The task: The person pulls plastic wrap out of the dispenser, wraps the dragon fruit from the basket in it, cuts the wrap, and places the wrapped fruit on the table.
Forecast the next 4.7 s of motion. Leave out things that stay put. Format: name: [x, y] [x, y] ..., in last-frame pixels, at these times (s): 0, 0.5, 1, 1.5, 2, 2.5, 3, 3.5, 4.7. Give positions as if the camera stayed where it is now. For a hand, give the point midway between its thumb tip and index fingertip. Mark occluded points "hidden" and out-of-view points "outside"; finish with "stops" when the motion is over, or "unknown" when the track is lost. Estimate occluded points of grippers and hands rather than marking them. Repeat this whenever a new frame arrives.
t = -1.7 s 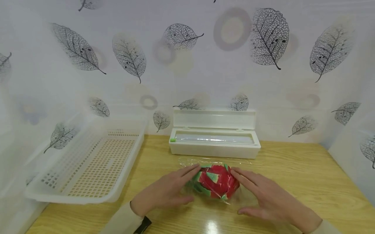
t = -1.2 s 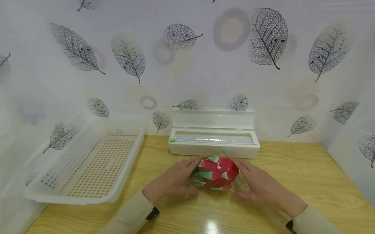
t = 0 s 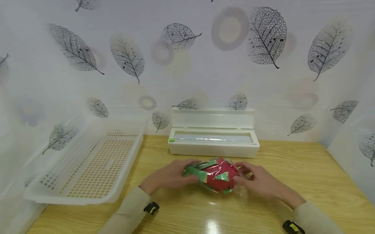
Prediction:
left hand: [200, 171] [195, 167] [179, 162] [178, 170] [176, 166] [181, 164] [186, 170] [185, 170] [188, 167]
right hand: [233, 172] [240, 170] [250, 160] [237, 162] [232, 163] [234, 167] [234, 167] [234, 159] [233, 167]

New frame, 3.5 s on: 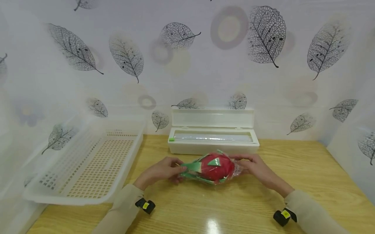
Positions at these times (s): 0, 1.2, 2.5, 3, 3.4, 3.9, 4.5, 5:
right hand: [233, 159] [233, 167] [227, 170] [226, 171] [226, 170] [228, 170] [230, 169] [227, 173]

